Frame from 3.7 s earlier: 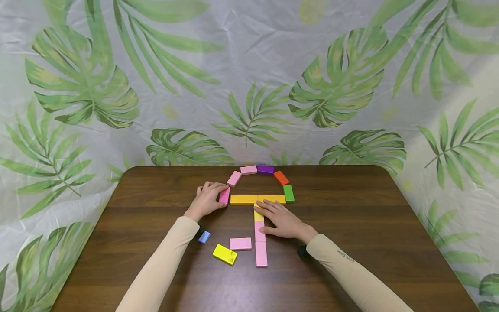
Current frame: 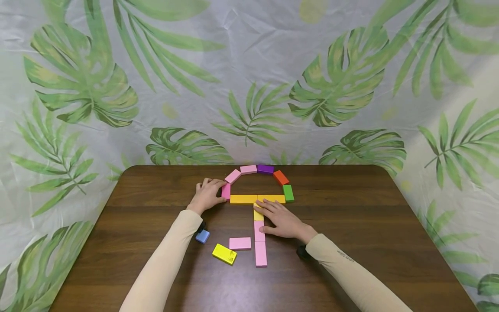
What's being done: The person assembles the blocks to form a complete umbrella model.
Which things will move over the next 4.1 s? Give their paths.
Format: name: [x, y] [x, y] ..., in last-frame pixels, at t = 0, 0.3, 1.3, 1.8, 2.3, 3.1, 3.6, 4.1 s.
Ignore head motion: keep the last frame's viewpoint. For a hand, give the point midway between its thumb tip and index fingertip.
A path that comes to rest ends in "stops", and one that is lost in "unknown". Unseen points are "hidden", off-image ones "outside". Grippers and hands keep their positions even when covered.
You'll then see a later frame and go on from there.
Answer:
light pink block: [240, 244] [240, 244] [240, 244] [242, 243] [238, 244] [238, 248] [241, 261] [246, 274]
yellow block with a print: [225, 254] [225, 254] [225, 254] [227, 253] [221, 248] [215, 247] [210, 245] [210, 245]
left hand: [231, 190] [228, 191] [244, 248] [244, 249] [235, 243] [238, 243] [242, 255] [248, 271]

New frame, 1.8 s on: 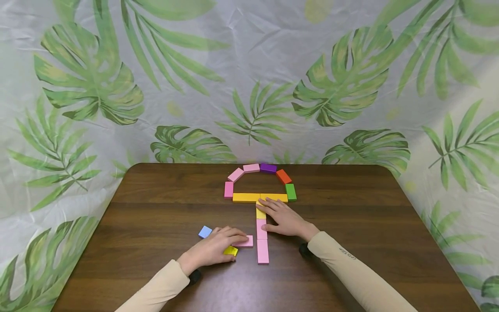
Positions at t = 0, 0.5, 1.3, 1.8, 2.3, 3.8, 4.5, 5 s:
light pink block: [244, 241] [241, 242] [240, 245] [244, 259] [248, 272] [251, 276] stops
yellow block with a print: [230, 250] [224, 246] [219, 243] [213, 241] stops
left hand: [246, 247] [238, 241] [240, 241] [244, 253] [251, 269] [258, 278] stops

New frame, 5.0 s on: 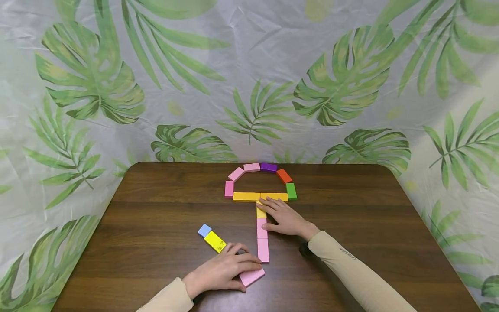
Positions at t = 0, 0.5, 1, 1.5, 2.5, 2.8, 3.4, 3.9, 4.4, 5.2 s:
yellow block with a print: [215, 242] [215, 242] [215, 242] [218, 246] [228, 269] [230, 272] [229, 270] stops
small blue block: [204, 231] [204, 231] [204, 231] [204, 231] [204, 231] [204, 231] [204, 231] [204, 231] [205, 233] [217, 247]
left hand: [258, 278] [256, 277] [244, 259] [226, 249] [237, 274] [238, 276] [237, 272] [221, 240] [214, 234] [223, 247]

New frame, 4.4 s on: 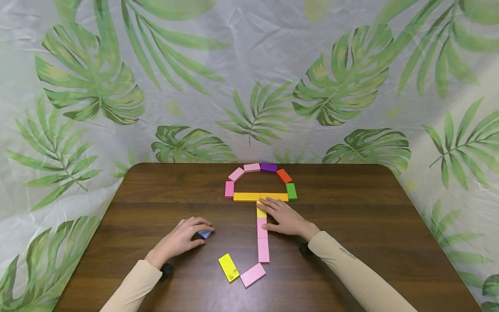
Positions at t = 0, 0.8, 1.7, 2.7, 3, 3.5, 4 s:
small blue block: [205, 233] [217, 247] [220, 250] stops
left hand: [214, 234] [223, 247] [227, 251] stops

